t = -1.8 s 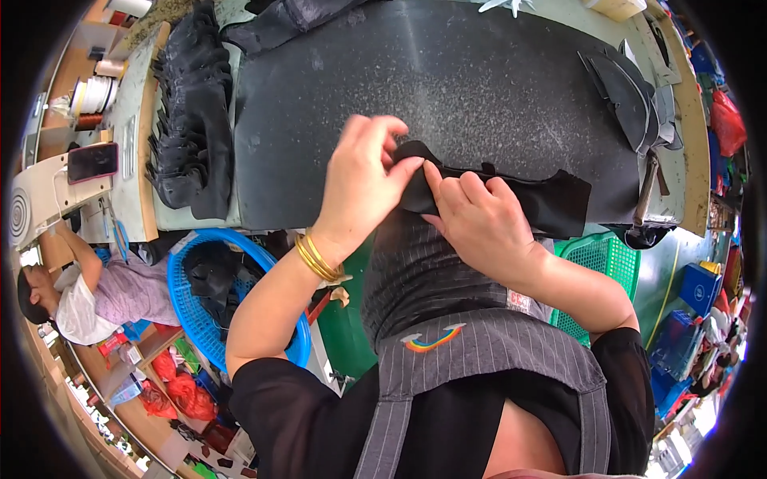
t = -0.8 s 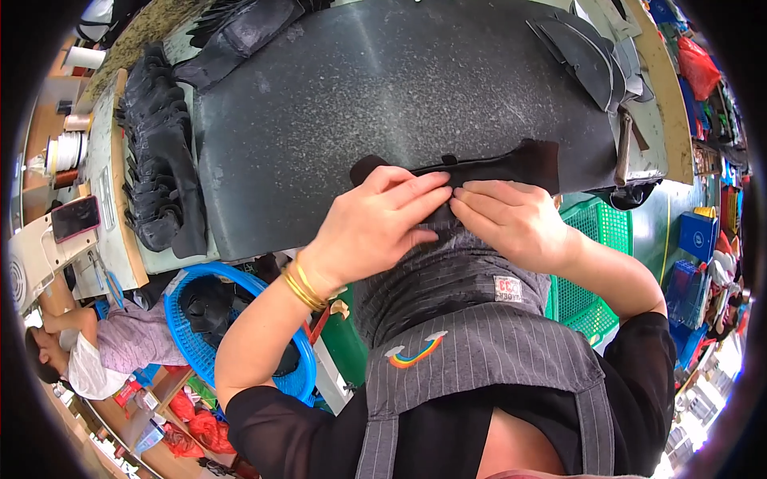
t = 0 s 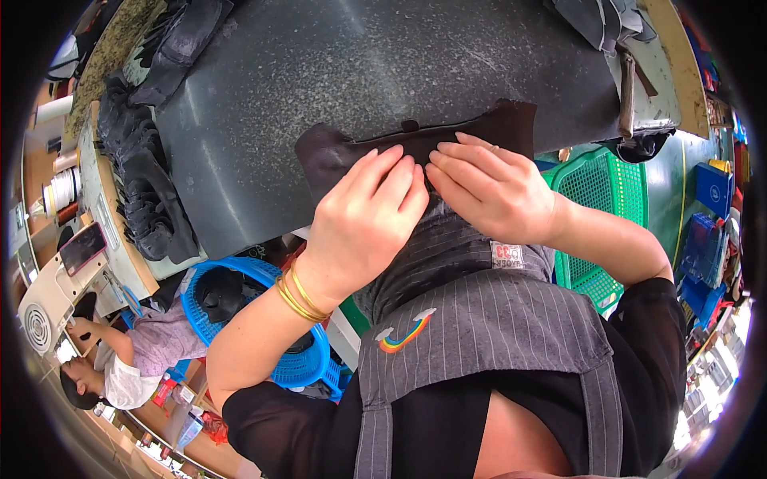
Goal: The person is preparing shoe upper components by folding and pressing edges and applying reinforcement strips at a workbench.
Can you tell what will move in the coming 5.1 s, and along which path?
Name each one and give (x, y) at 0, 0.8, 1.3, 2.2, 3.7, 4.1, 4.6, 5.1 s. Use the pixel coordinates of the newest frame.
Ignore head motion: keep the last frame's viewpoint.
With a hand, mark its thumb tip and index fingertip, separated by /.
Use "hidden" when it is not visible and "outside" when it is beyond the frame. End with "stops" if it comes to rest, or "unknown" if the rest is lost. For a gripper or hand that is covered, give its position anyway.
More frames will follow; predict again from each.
black leather shoe upper: (419, 146) (427, 153) (427, 149) (156, 188) stops
grey half-moon reinforcement piece: hidden hidden hidden hidden (546, 22) (548, 19) (588, 75) (354, 120)
stack of grey half-moon pieces: (587, 18) (587, 18) (587, 18) (587, 18) (542, 31) (533, 27) (537, 16) (537, 16)
left hand: (402, 196)/(413, 175) (382, 202)/(400, 190) (415, 201)/(424, 178) (201, 242)/(191, 221) (518, 49)/(518, 22) (561, 84)/(570, 53) (571, 123)/(551, 94) (312, 150)/(297, 129)
right hand: (458, 201)/(439, 172) (465, 203)/(439, 175) (471, 203)/(450, 176) (428, 117)/(415, 80) (574, 57)/(569, 41) (574, 30)/(570, 26) (604, 111)/(599, 76) (375, 105)/(389, 90)

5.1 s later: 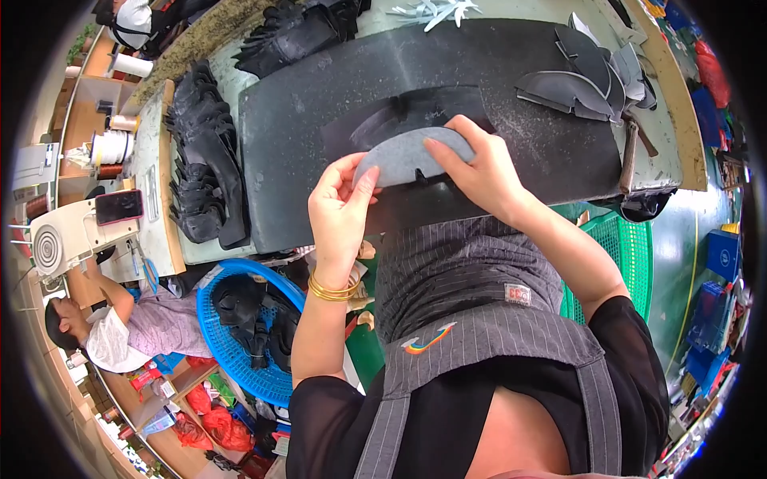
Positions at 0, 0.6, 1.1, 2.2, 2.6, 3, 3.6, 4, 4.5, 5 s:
black leather shoe upper: (413, 114) (413, 114) (400, 129) (435, 143) (435, 143) (435, 143) (435, 143) (435, 143) (445, 153) (444, 165)
grey half-moon reinforcement piece: (413, 156) (419, 163) (433, 128) (438, 180) (449, 187) (449, 179) (449, 179) (449, 179) (443, 200) (442, 212)
thin white reinforcement strip: hidden hidden hidden hidden hidden (456, 15) (533, 55) (532, 49) (455, 188) (453, 192)
bunch of white strips: (441, 12) (441, 12) (441, 12) (441, 12) (441, 12) (441, 12) (449, 32) (441, 48) (433, 48) (433, 48)
left hand: (376, 173)/(366, 155) (389, 179)/(387, 164) (407, 172)/(412, 138) (430, 214)/(441, 184) (449, 217)/(450, 195) (444, 185)/(440, 151) (440, 48)/(432, 1) (448, 29)/(427, 1) (429, 233)/(434, 204) (434, 243)/(444, 216)
right hand: (430, 148)/(441, 139) (431, 154)/(445, 147) (435, 174)/(435, 142) (494, 202)/(480, 176) (476, 21)/(489, 21) (453, 30)/(454, 15) (525, 56)/(521, 54) (539, 57)/(541, 52) (455, 198)/(449, 183) (446, 197)/(446, 186)

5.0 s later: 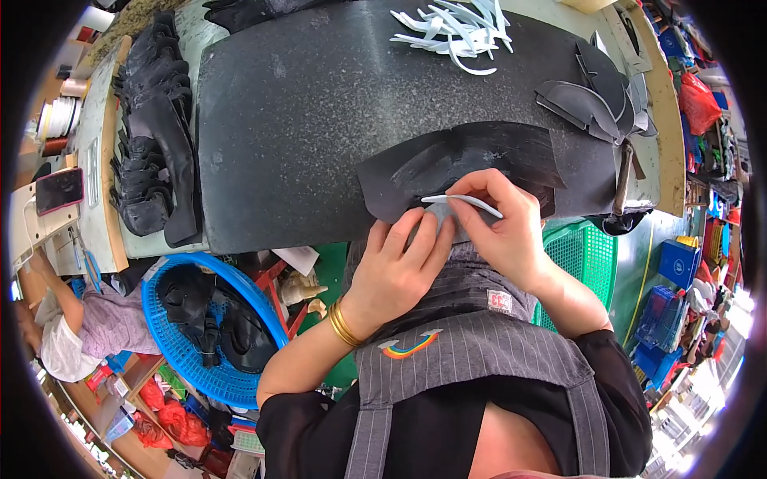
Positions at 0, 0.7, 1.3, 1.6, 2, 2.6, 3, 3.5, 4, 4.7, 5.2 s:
black leather shoe upper: (453, 165) (458, 164) (457, 164) (456, 156) (444, 154) (457, 195) (453, 202) (452, 194) (452, 194) (454, 195) (442, 200)
grey half-moon reinforcement piece: (441, 217) (466, 215) (479, 209) (486, 206) (479, 215) hidden hidden hidden hidden hidden hidden
thin white reinforcement strip: (463, 199) (465, 188) (457, 187) (457, 180) hidden hidden hidden hidden hidden hidden hidden
left hand: (429, 252)/(446, 223) (450, 261)/(450, 225) (489, 251)/(469, 190) (470, 233)/(464, 178) (462, 220)/(470, 172) (427, 204)/(431, 188) (422, 201)/(428, 180) (415, 202)/(424, 183) (415, 205)/(431, 182) (441, 244)/(438, 220) (473, 224)/(476, 203)
right hand: (453, 203)/(456, 191) (487, 193)/(489, 184) (495, 184)/(501, 176) (516, 164)/(544, 156) (481, 181)/(478, 147) (475, 214)/(470, 179) (473, 223)/(465, 184) (472, 224)/(465, 191) (472, 233)/(466, 201) (481, 248)/(473, 222) (514, 163)/(517, 183)

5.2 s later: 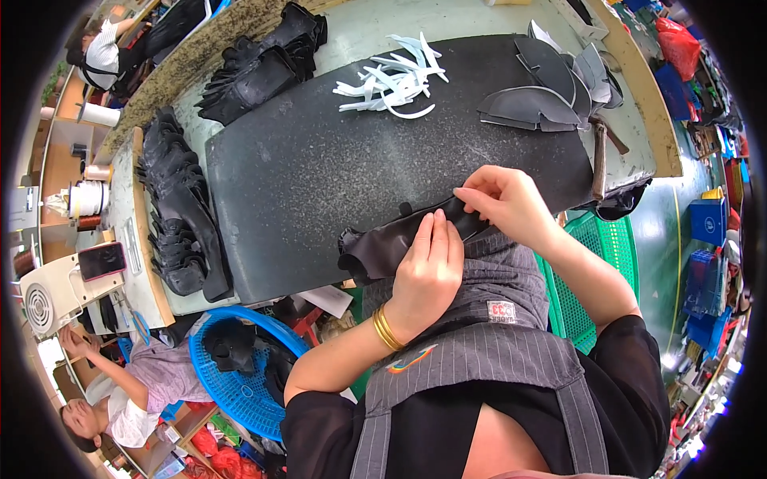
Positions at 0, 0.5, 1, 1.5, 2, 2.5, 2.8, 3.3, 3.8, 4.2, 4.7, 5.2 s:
black leather shoe upper: (413, 232) (415, 234) (421, 235) (419, 221) (406, 233) (394, 229) (424, 219) (396, 203) (410, 214) (414, 221) stops
left hand: (447, 246)/(444, 228) (449, 241)/(449, 223) (457, 248)/(452, 218) (448, 238)/(456, 193) (426, 269)/(430, 246) (351, 246)/(360, 229) (375, 263)/(362, 256) (405, 257)/(387, 229) (382, 253)/(373, 238) (358, 225)/(361, 235) (361, 219)/(352, 231) (357, 226)/(346, 219)
right hand: (468, 184)/(480, 200) (459, 188)/(484, 198) (453, 195)/(460, 187) (484, 183)/(488, 172) (445, 280)/(425, 225) (387, 275)/(396, 239) (384, 249)/(385, 237) (393, 202)/(410, 202) (400, 252)/(402, 245) (389, 261)/(390, 246) (387, 263)/(388, 252) (394, 260)/(375, 231)

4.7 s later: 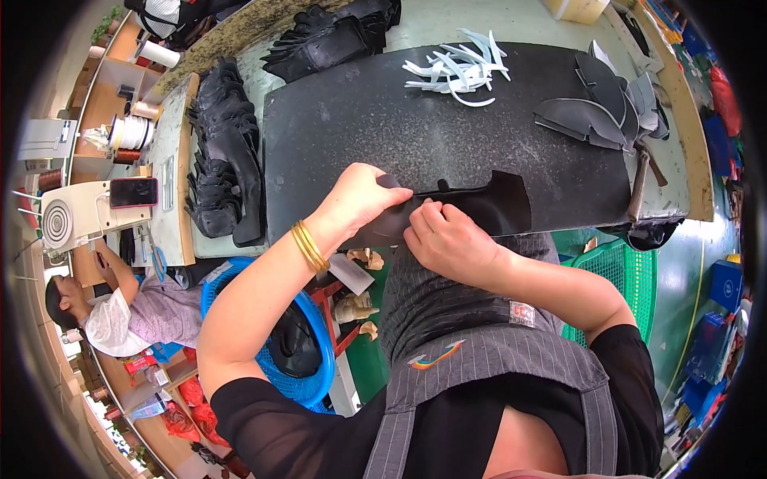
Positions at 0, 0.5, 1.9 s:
left hand: (409, 193)/(398, 202) (404, 198)/(394, 189) (443, 241)/(448, 230)
right hand: (425, 240)/(429, 229) (433, 237)/(421, 206) (477, 243)/(472, 224)

